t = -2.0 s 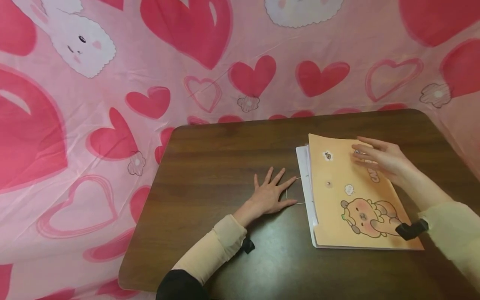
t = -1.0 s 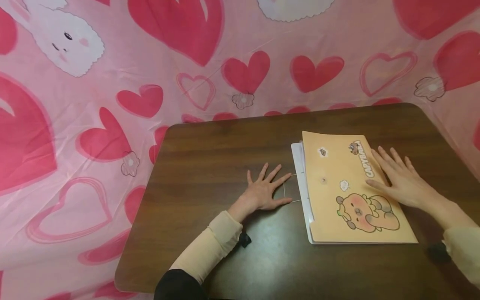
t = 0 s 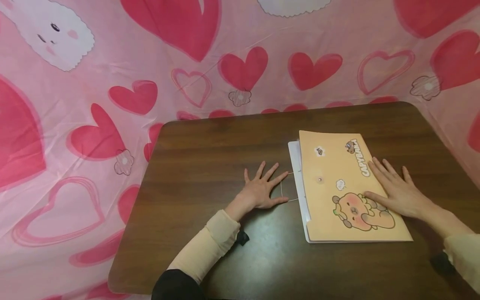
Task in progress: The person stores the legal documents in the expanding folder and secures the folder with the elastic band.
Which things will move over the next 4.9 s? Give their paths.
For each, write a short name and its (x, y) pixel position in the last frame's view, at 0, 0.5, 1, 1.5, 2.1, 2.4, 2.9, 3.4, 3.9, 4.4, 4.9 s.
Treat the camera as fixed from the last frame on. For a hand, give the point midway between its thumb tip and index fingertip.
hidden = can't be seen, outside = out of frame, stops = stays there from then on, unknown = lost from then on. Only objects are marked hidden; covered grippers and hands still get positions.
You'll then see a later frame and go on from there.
white elastic cord loop: hidden hidden (283, 187) (283, 189) (284, 193) (286, 197) (287, 189) (292, 188) (299, 184) (305, 178) (311, 178)

